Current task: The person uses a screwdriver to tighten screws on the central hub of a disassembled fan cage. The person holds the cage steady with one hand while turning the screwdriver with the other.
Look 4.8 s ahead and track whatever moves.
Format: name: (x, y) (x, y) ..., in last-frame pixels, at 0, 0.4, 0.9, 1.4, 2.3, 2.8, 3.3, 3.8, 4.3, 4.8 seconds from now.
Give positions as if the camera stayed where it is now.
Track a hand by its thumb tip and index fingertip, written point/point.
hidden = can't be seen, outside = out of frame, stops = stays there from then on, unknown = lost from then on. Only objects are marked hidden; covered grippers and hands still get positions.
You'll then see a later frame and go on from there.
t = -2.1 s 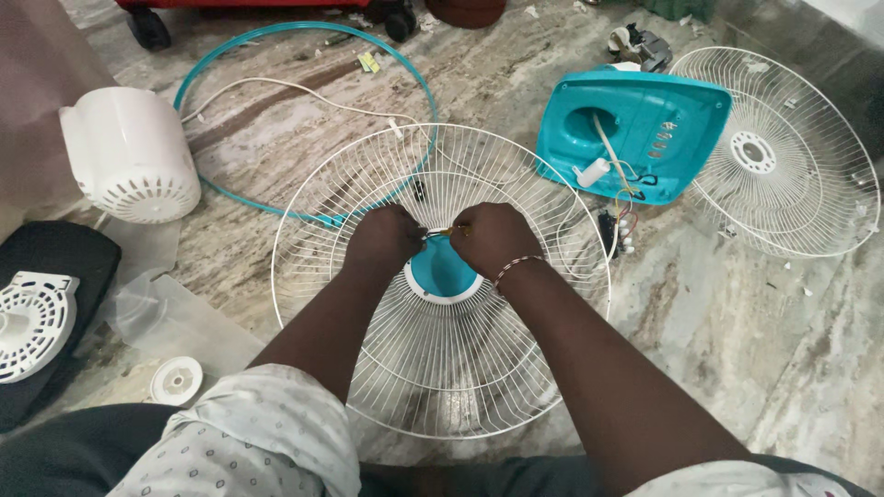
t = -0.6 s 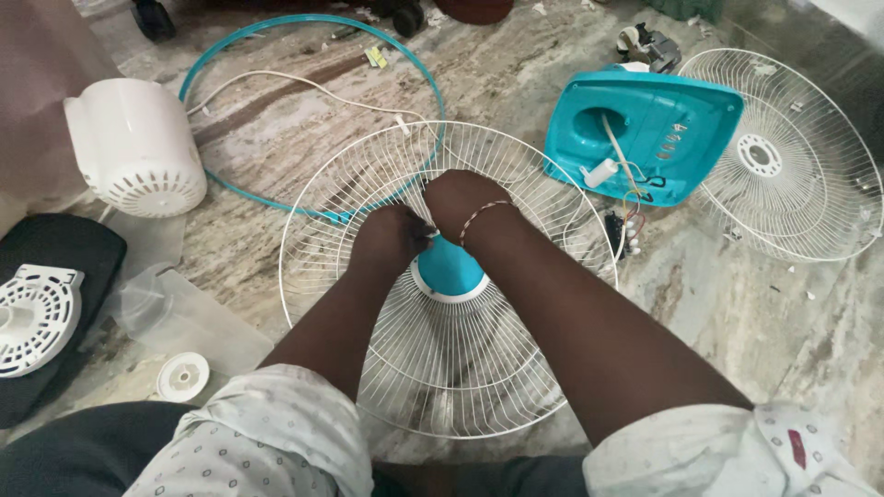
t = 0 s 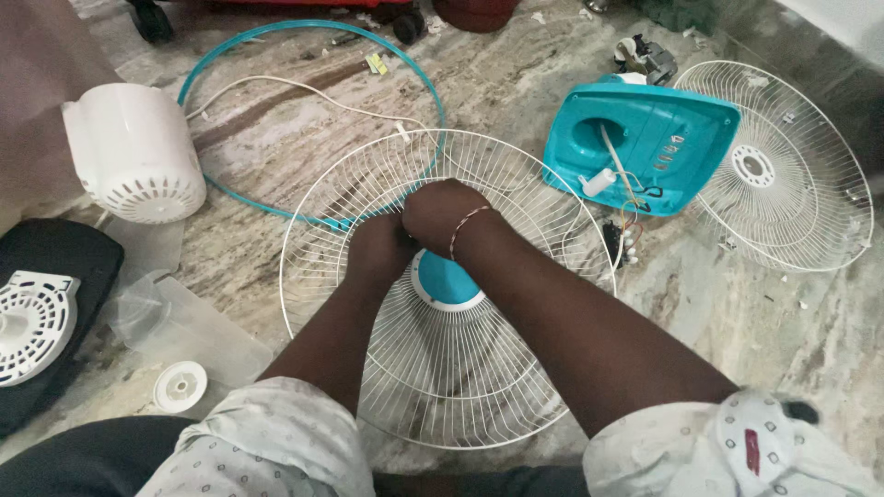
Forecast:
yellow-handled screwdriver: hidden hidden hidden hidden hidden hidden hidden (484, 225) (518, 247) (515, 259)
left hand: (424, 238)/(415, 233) (427, 242)/(431, 236) (430, 259)/(426, 240) (429, 255)/(430, 230) (430, 245)/(420, 239) (429, 258)/(433, 237) (432, 253)/(421, 236) (433, 253)/(438, 233) (427, 244)/(430, 240) (431, 243)/(424, 240)
right hand: (426, 229)/(432, 227) (433, 212)/(450, 218) (447, 227)/(460, 213) (436, 215)/(439, 216) (429, 241)/(445, 234) (433, 232)/(446, 225) (429, 236)/(432, 231) (486, 234)/(483, 228) (514, 255)/(515, 233) (516, 269)/(511, 248)

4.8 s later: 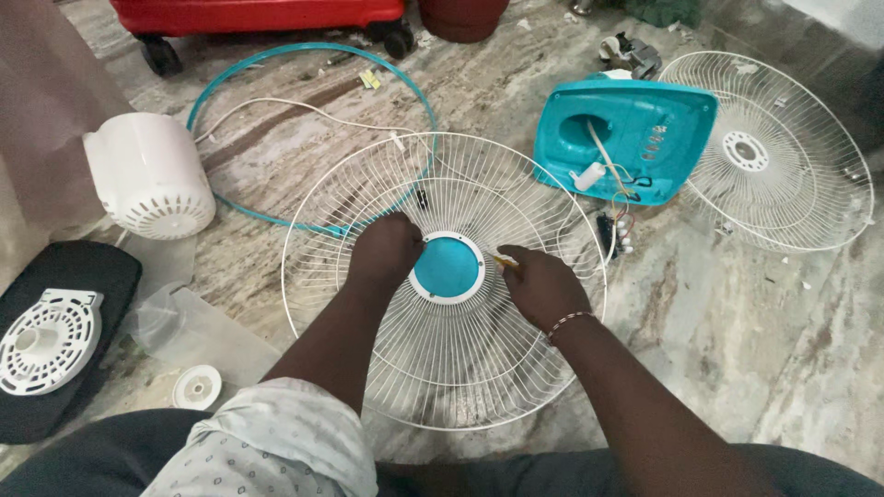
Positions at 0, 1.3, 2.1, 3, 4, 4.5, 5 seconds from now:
yellow-handled screwdriver: (504, 260) (444, 247) stops
left hand: (422, 248)/(416, 246) (421, 250)/(418, 244) (419, 254)/(412, 248) (421, 237)/(421, 230) (413, 221)/(411, 220) (420, 236)/(414, 233) (417, 231)/(414, 228)
right hand: (505, 270)/(500, 250) (427, 283)/(439, 258) stops

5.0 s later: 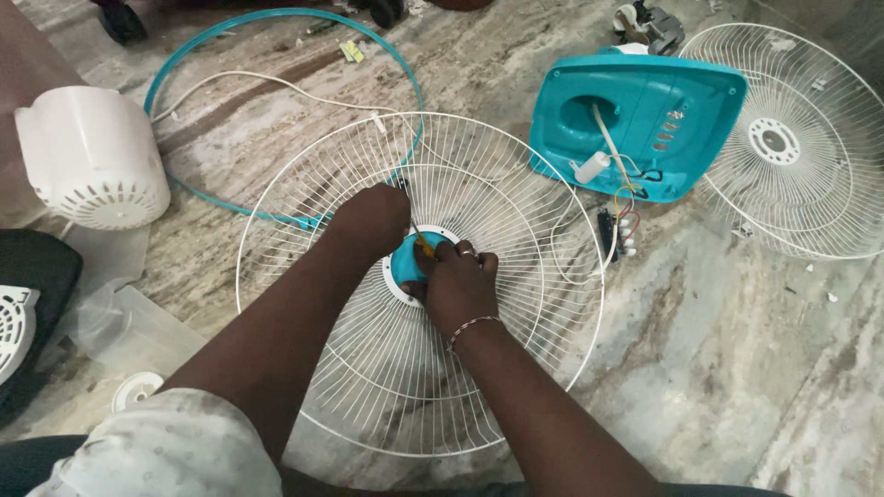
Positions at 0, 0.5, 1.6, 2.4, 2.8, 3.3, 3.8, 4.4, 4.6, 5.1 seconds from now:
yellow-handled screwdriver: (424, 246) (426, 247) (432, 241) (432, 232) (429, 234) (419, 225) (414, 218) (408, 211) hidden hidden
left hand: (396, 225)/(394, 221) (403, 231)/(392, 214) (404, 234)/(395, 228) (405, 235)/(404, 224) (405, 235)/(405, 223) (405, 236)/(407, 223) (403, 230)/(390, 222) (402, 227)/(399, 226) (404, 231)/(400, 227) (406, 246)/(404, 218)
right hand: (406, 287)/(418, 257) (406, 287)/(418, 255) (412, 287)/(425, 253) (435, 240)/(435, 234) (433, 239)/(433, 237) (433, 217)/(438, 217) (375, 210)/(387, 204) (400, 202)/(413, 215) (411, 213)/(419, 211) (403, 212)/(405, 200)

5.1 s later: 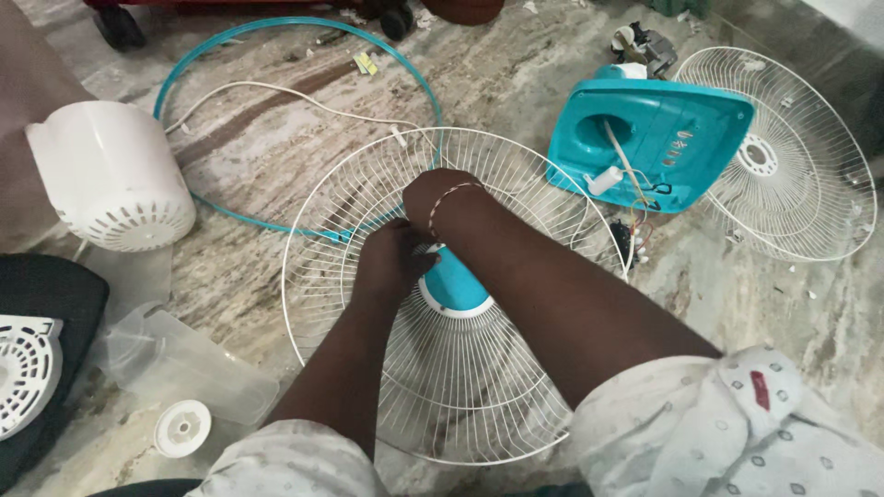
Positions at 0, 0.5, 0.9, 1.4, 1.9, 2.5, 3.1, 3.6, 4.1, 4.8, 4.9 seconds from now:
white wire fan grille with large hub ring: (456, 282) (459, 281) (464, 284) (467, 285) (469, 275) (472, 273) (473, 282) (501, 292) (532, 288) (557, 287) (558, 284)
round teal hub cap: (453, 282) (453, 282) (453, 282) (453, 282) (472, 277) (480, 281) (484, 293) (529, 301) (529, 301) hidden hidden
yellow-handled screwdriver: hidden hidden (477, 248) (584, 247) (637, 259) (649, 248) (622, 255) (524, 248) (518, 254) (563, 238) (565, 244)
left hand: (435, 263)/(434, 235) (435, 264)/(433, 243) (437, 262)/(440, 240) (395, 208)/(388, 197) (309, 216)/(308, 205) (296, 219)/(301, 206) (308, 230)/(307, 232) (345, 243)/(345, 255) (397, 262)/(405, 262) unknown
right hand: (433, 229)/(433, 217) (447, 232)/(452, 231) (491, 259)/(485, 251) (582, 256)/(590, 239) (627, 270)/(625, 269) (636, 255)/(635, 257) (614, 261)/(620, 262) (510, 260)/(519, 254) (511, 278)/(507, 275) (540, 252)/(546, 257) (539, 254)/(548, 259)

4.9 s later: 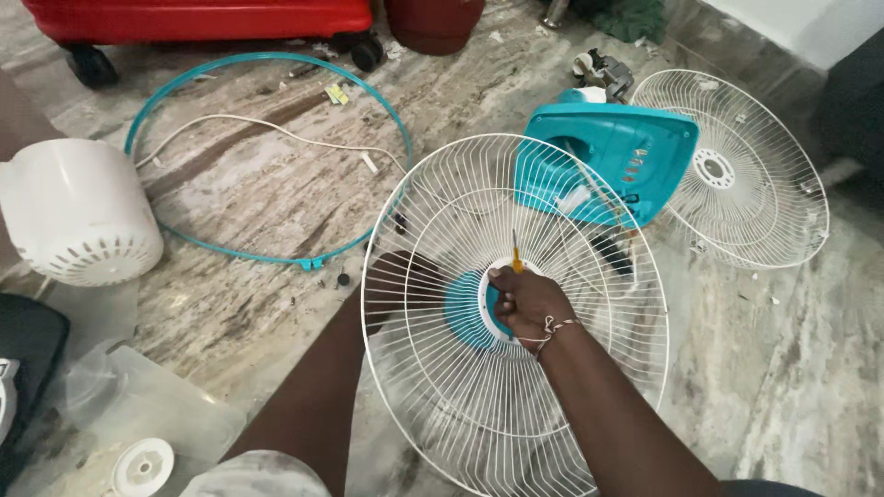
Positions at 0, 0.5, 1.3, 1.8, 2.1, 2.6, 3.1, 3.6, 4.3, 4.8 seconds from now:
white wire fan grille with large hub ring: (511, 300) (525, 294) (513, 304) (513, 306) (512, 305) (492, 298) (468, 285) (464, 294) (451, 275) (425, 269)
yellow-handled screwdriver: (517, 260) (527, 264) (546, 268) (532, 292) (537, 314) (511, 309) (490, 298) (489, 302) (474, 281) (445, 278)
right hand: (492, 271)/(501, 275) (503, 280)/(504, 276) (532, 285)/(531, 291) (525, 312)/(527, 325) (529, 346)/(526, 338) (506, 339)/(512, 331) (480, 326)/(481, 320) (481, 332)/(479, 322) (462, 306)/(462, 302) (432, 303)/(435, 299)

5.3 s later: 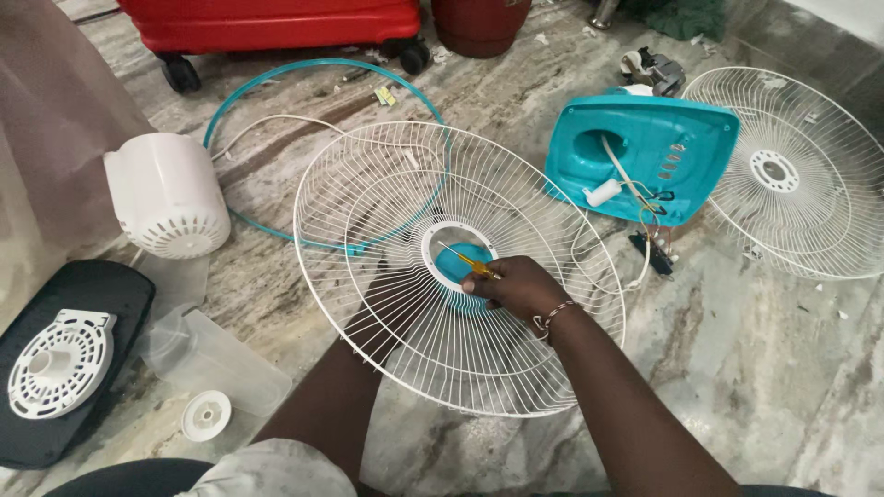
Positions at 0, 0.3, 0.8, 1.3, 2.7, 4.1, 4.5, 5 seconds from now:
white wire fan grille with large hub ring: (460, 257) (458, 252) (438, 244) (430, 246) (471, 275) (480, 274) (465, 284) (464, 283)
round teal hub cap: hidden hidden hidden hidden (462, 281) (467, 301) (449, 295) (449, 295)
yellow-handled screwdriver: (478, 268) (475, 260) (453, 253) (448, 253) (494, 284) (488, 261) (478, 280) (458, 283)
right hand: (463, 287)/(469, 285) (462, 282)/(467, 282) (440, 274)/(454, 279) (432, 275)/(448, 278) (482, 309)/(490, 299) (473, 280)/(485, 279) (467, 300)/(482, 291) (452, 298)/(466, 288)

